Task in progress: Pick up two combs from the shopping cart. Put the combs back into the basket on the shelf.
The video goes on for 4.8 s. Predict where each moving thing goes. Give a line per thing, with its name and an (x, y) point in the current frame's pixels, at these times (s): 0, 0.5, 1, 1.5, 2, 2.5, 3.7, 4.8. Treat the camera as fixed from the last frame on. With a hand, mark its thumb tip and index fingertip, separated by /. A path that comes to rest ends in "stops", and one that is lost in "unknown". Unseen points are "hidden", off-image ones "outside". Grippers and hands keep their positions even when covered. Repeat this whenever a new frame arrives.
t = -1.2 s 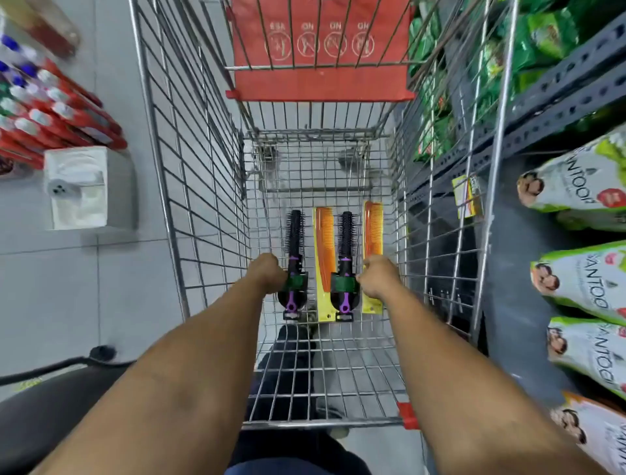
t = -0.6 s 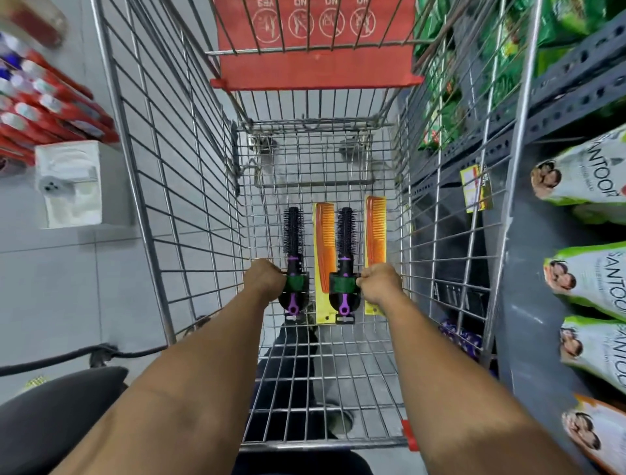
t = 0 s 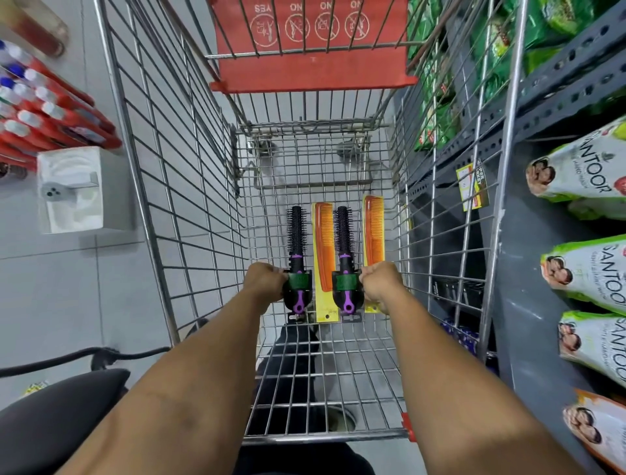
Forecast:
black and purple round hairbrush: (297, 264) (299, 231) (329, 117) hidden hidden hidden outside outside
black and purple round hairbrush: (345, 264) (355, 243) (449, 189) hidden hidden hidden hidden hidden
left hand: (284, 277)/(285, 280) (283, 243)/(284, 248) (285, 142)/(284, 154) unknown
right hand: (366, 279)/(359, 276) (375, 258)/(363, 256) (470, 224)/(466, 236) unknown

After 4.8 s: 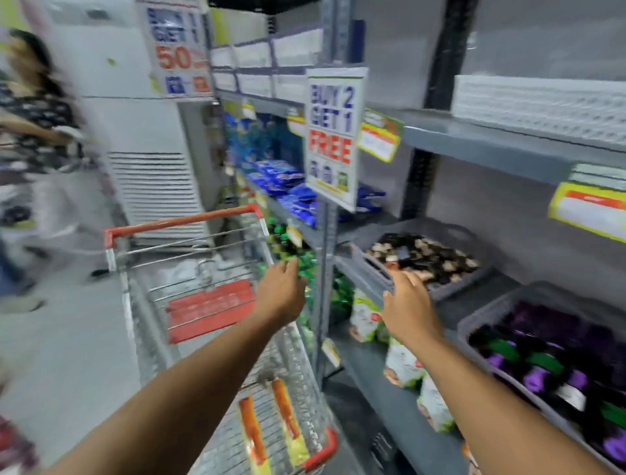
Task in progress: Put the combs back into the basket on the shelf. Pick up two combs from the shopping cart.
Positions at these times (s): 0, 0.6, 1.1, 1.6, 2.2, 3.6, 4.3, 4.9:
orange comb on yellow card: (253, 438) (253, 438) (253, 438) (253, 438) (247, 437) (285, 320) (572, 395) outside
orange comb on yellow card: (290, 421) (290, 421) (290, 421) (290, 421) (284, 415) (335, 336) outside outside
left hand: (302, 279)/(294, 265) (180, 330)/(175, 323) (200, 352)/(188, 354) (235, 405)/(224, 410) (249, 425)/(240, 425) (297, 300)/(291, 302) (589, 364)/(593, 361) outside
right hand: (388, 290)/(390, 271) (260, 320)/(264, 305) (251, 357)/(253, 341) (267, 397)/(271, 380) (281, 408)/(284, 402) (332, 304)/(341, 322) outside outside

